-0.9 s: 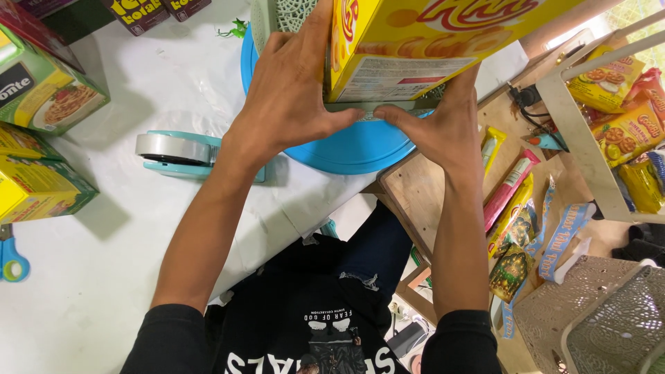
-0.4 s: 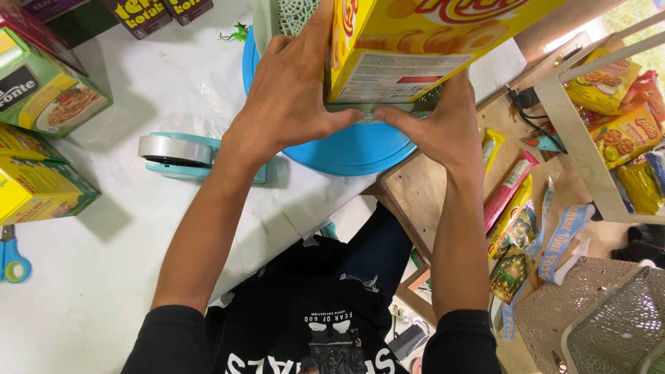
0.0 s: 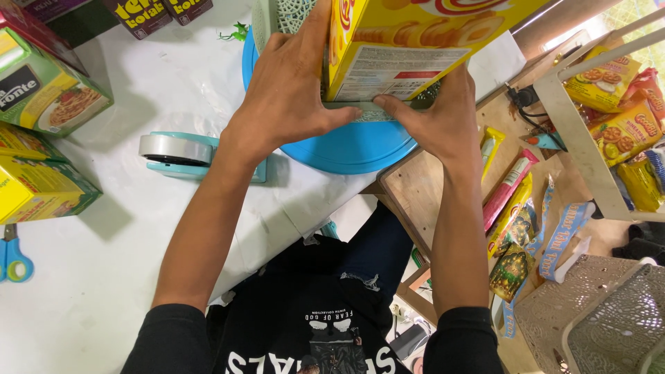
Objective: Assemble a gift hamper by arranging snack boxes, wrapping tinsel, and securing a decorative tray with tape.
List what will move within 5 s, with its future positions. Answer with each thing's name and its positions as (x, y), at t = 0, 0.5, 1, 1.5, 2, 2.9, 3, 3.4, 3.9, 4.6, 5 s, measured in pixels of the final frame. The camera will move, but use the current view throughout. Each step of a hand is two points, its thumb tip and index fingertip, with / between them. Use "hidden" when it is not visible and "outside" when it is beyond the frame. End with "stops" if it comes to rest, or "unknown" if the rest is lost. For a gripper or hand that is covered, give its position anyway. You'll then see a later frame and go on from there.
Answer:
yellow Ahh snack box: (410, 36) (413, 32) (412, 28) (414, 30) (435, 41) (412, 35) (410, 34) (409, 35) (415, 32) (422, 29) (468, 18)
pale green lattice basket: (348, 55) (347, 52) (347, 49) (347, 49) (348, 51) (347, 53) (348, 51) (354, 51) (354, 51) (360, 45) (371, 47)
left hand: (358, 111)/(342, 11) (356, 110)/outside (354, 109)/outside (358, 109)/outside (361, 105)/outside (361, 113)/outside (358, 119)/outside (356, 125)/outside (278, 46)/(278, 1) (294, 86)/(307, 59) (300, 96)/(318, 74)
right hand: (380, 94)/(418, 54) (377, 92)/(415, 55) (378, 97)/(409, 60) (372, 113)/(435, 38) (376, 109)/(436, 54) (372, 115)/(424, 45) (374, 117)/(426, 47) (391, 119)/(448, 43) (438, 133)/(450, 123) (437, 130)/(436, 124) (448, 127)/(443, 121)

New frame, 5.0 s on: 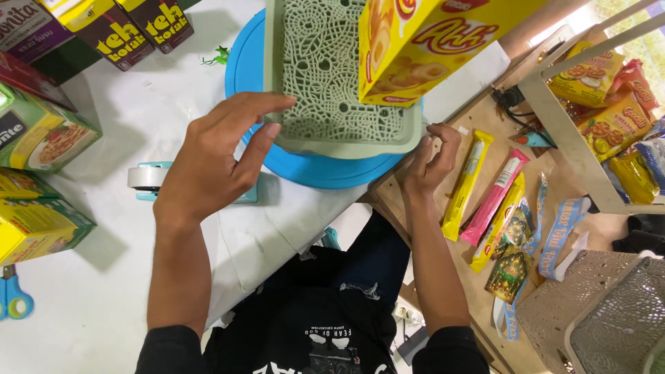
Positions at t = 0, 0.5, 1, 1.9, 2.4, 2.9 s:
yellow Ahh snack box: (431, 44) (376, 21) (347, 13) (362, 5) (360, 2) outside
pale green lattice basket: (343, 73) (340, 71) (339, 63) stops
left hand: (276, 127)/(292, 104) (260, 107)/(274, 89) (278, 141)/(272, 108) (312, 54)/outside unknown
right hand: (432, 138)/(428, 131) (432, 135)/(429, 125) (419, 131)/(415, 116) (415, 132)/(412, 134) (415, 132)/(413, 126) (418, 132)/(412, 125)

